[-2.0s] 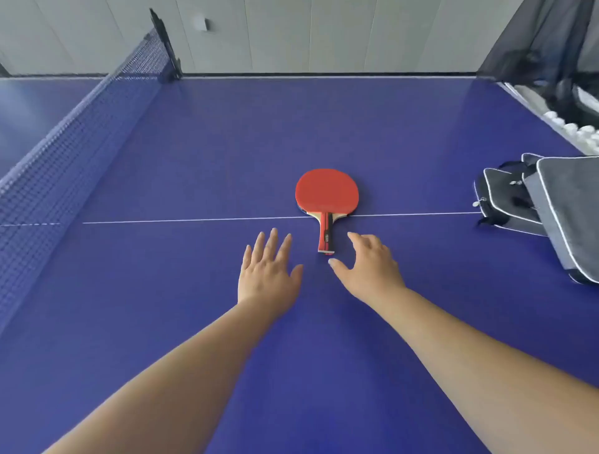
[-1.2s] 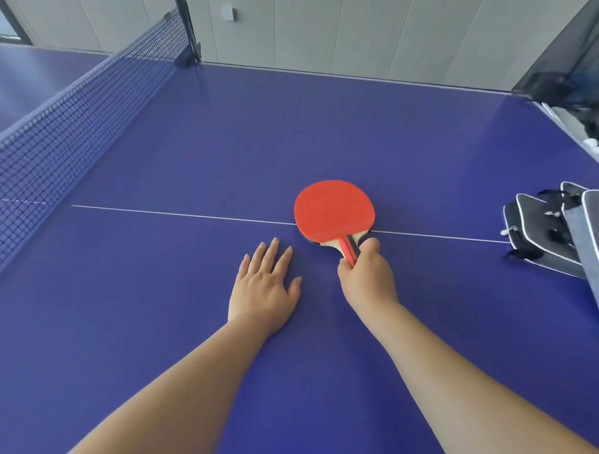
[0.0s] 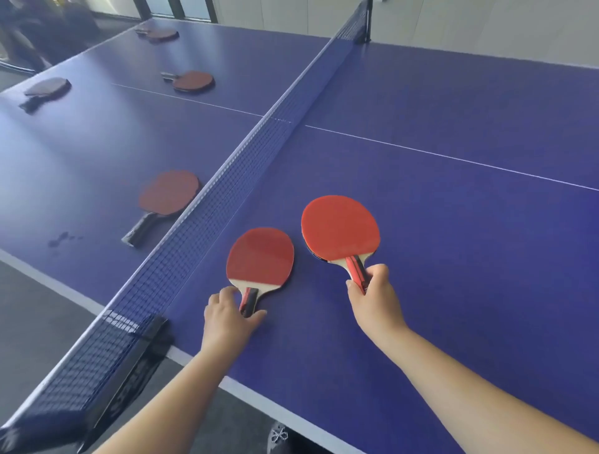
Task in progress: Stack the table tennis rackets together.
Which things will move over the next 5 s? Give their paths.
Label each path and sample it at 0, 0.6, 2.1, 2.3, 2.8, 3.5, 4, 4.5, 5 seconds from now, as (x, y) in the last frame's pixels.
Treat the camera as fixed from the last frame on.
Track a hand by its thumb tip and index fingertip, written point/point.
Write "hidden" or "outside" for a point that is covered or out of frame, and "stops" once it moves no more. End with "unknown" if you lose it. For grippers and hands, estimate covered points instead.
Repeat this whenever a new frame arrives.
bright red table tennis racket: (342, 233) (335, 243) (356, 273) (355, 272) (340, 264) (295, 234) (294, 234) (288, 227) (288, 227)
dark red table tennis racket: (259, 262) (284, 258) (328, 294) (327, 294) (313, 287) (300, 263) (301, 265) (275, 252) (275, 252)
left hand: (264, 311)/(237, 293) (282, 312)/(278, 311) (350, 317)/(358, 324) (366, 336)/(358, 324) (339, 325)/(340, 309) (281, 287)/(279, 280) (278, 290)/(268, 287) (333, 291)/(328, 249) (553, 385)/(539, 322)
right hand: (351, 280)/(365, 278) (335, 289)/(350, 290) (395, 291)/(400, 292) (385, 277)/(385, 298) (364, 275)/(378, 271) (311, 243)/(315, 242) (317, 255)/(333, 243) (420, 312)/(437, 284) outside

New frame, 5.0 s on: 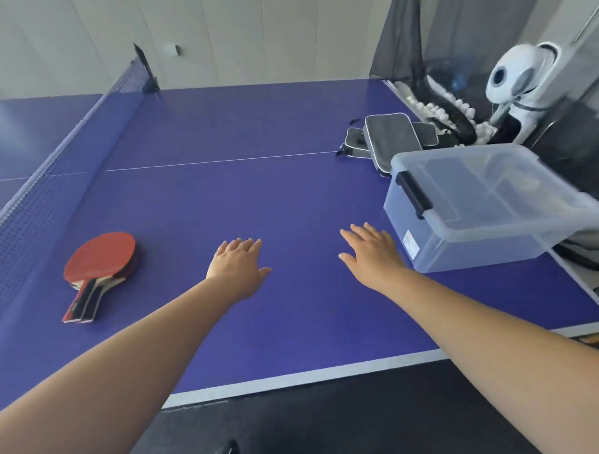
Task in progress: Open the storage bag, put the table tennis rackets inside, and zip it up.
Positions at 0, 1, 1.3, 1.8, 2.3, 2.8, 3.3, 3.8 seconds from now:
gray zippered racket bag with white piping: (392, 140) (392, 140) (392, 140) (388, 148) (386, 144) (420, 112) (365, 122) (309, 167)
left hand: (270, 263)/(258, 232) (419, 154)/(410, 138) (447, 156)/(430, 142) (445, 153)/(427, 146) (445, 153)/(426, 145) (437, 148)/(418, 140) (346, 116)/(325, 119) (284, 156)/(284, 149)
right hand: (342, 249)/(345, 226) (453, 150)/(457, 133) (450, 141)/(449, 125) (411, 154)/(416, 132) (413, 146)/(411, 126) (452, 112)/(455, 93) (403, 123)/(413, 93) (343, 169)/(355, 137)

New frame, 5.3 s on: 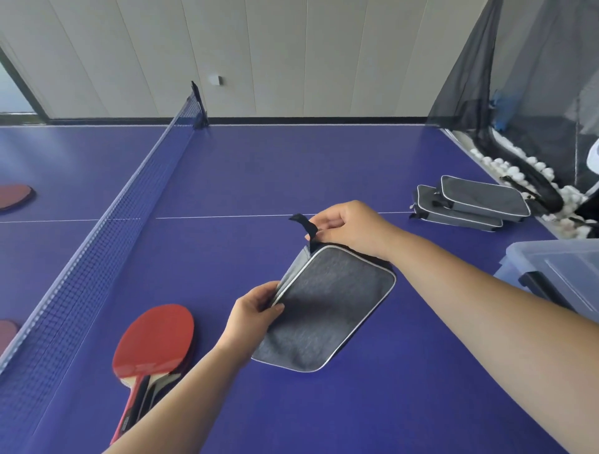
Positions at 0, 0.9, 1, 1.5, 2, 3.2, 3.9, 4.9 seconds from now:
gray zippered racket bag with white piping: (323, 307) (306, 288) (306, 287) (310, 276) (306, 257) (331, 256) (368, 331) (347, 329)
left hand: (280, 308)/(289, 286) (260, 284)/(259, 256) (260, 284)/(259, 256) (265, 282)/(256, 256) (264, 279)/(246, 251) (302, 264)/(283, 238) (344, 354)/(331, 320) (302, 356)/(296, 325)
right hand: (312, 236)/(306, 230) (370, 224)/(368, 227) (372, 229)/(372, 232) (373, 254)/(373, 258) (390, 265)/(388, 269) (403, 288)/(403, 295) (400, 347)/(406, 334) (374, 332)/(364, 323)

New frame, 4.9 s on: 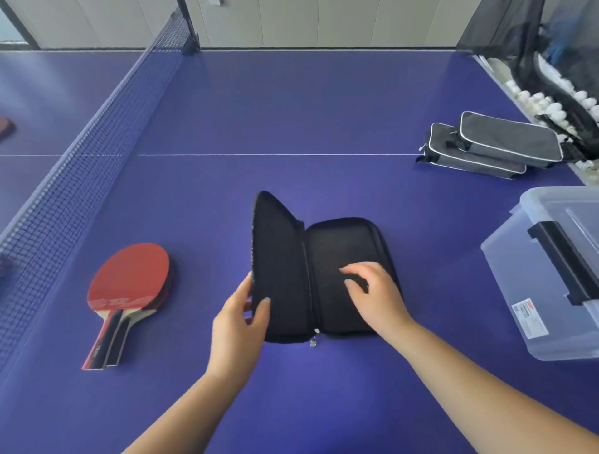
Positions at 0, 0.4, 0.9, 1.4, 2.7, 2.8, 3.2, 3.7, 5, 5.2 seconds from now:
bright red table tennis racket: (126, 284) (126, 284) (126, 284) (126, 284) (127, 282) (125, 281) (126, 270) (259, 244) (335, 254) (337, 257)
dark red table tennis racket: (141, 313) (141, 313) (141, 313) (141, 313) (160, 311) (159, 311) (164, 300) (288, 276) (354, 282) (357, 287)
gray zippered racket bag with white piping: (320, 276) (305, 282) (304, 280) (300, 283) (291, 286) stops
left hand: (265, 301)/(260, 269) (237, 315)/(219, 284) (227, 310)/(217, 285) (226, 326)/(213, 299) (120, 345)/(107, 341) (118, 344)/(106, 341) (119, 338)/(112, 339) (250, 309)/(245, 310) (340, 325)/(333, 311) (341, 330)/(328, 310)
right hand: (350, 281)/(340, 272) (377, 302)/(383, 283) (376, 294)/(385, 277) (369, 305)/(378, 284) (205, 311)/(213, 282) (205, 311)/(214, 282) (207, 302)/(217, 273) (318, 294)/(322, 265) (355, 313)/(377, 257) (355, 312)/(378, 256)

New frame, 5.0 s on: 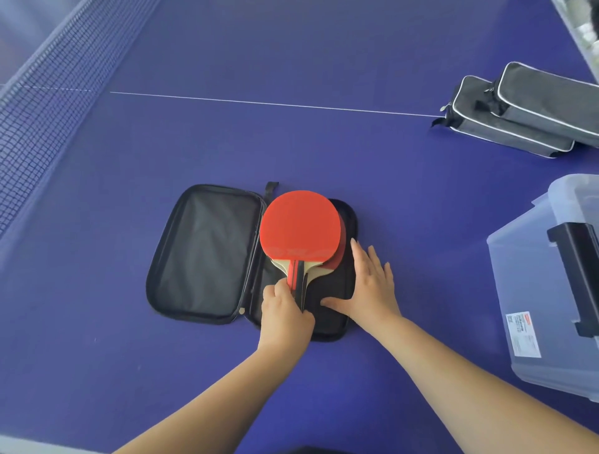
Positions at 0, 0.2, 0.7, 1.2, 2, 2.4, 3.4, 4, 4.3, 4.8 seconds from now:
bright red table tennis racket: (300, 232) (302, 236) (299, 238) (302, 240) (248, 230) (248, 230) hidden hidden hidden hidden
dark red table tennis racket: (328, 263) (330, 268) (331, 268) (328, 271) (273, 265) (273, 265) hidden hidden hidden hidden
gray zippered racket bag with white piping: (251, 259) (251, 259) (251, 259) (251, 259) (251, 257) (195, 237) (271, 251) (258, 256) (240, 238) (253, 233)
left hand: (298, 311)/(294, 294) (299, 316)/(290, 291) (310, 311)/(287, 277) (316, 311)/(291, 273) (150, 288)/(150, 267) (88, 246)/(99, 232) (233, 239)/(227, 209) (228, 265)/(227, 221) (238, 256)/(203, 226) (262, 251)/(219, 236)
right hand: (319, 298)/(356, 238) (320, 298)/(357, 238) (321, 297)/(354, 238) (321, 296)/(353, 240) (290, 282)/(318, 238) (251, 263)/(282, 228) (311, 257)/(318, 253) (302, 257)/(306, 241) (304, 275)/(309, 259) (289, 295)/(302, 300)

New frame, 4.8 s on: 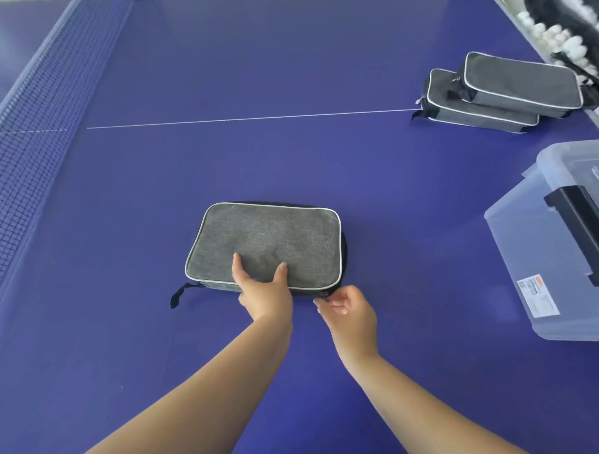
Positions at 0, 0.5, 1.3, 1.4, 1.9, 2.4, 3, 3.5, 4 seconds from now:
gray zippered racket bag with white piping: (266, 246) (268, 250) (266, 256) (264, 262) (253, 277) (256, 276) (265, 277) (267, 277) (265, 271)
left hand: (281, 262)/(235, 255) (284, 265)/(237, 259) (255, 284)/(233, 239) (245, 289)/(231, 241) (220, 298)/(231, 245) (284, 281)/(232, 250) (270, 307)/(259, 240) (285, 255)/(243, 231) (282, 260)/(261, 222)
right hand: (316, 301)/(330, 303) (328, 305)/(327, 308) (351, 298)/(347, 303) (351, 300)/(345, 302) (333, 292)/(326, 293) (325, 292)/(320, 293) (337, 279)/(332, 284) (341, 276)/(338, 279) (356, 248)/(351, 251)

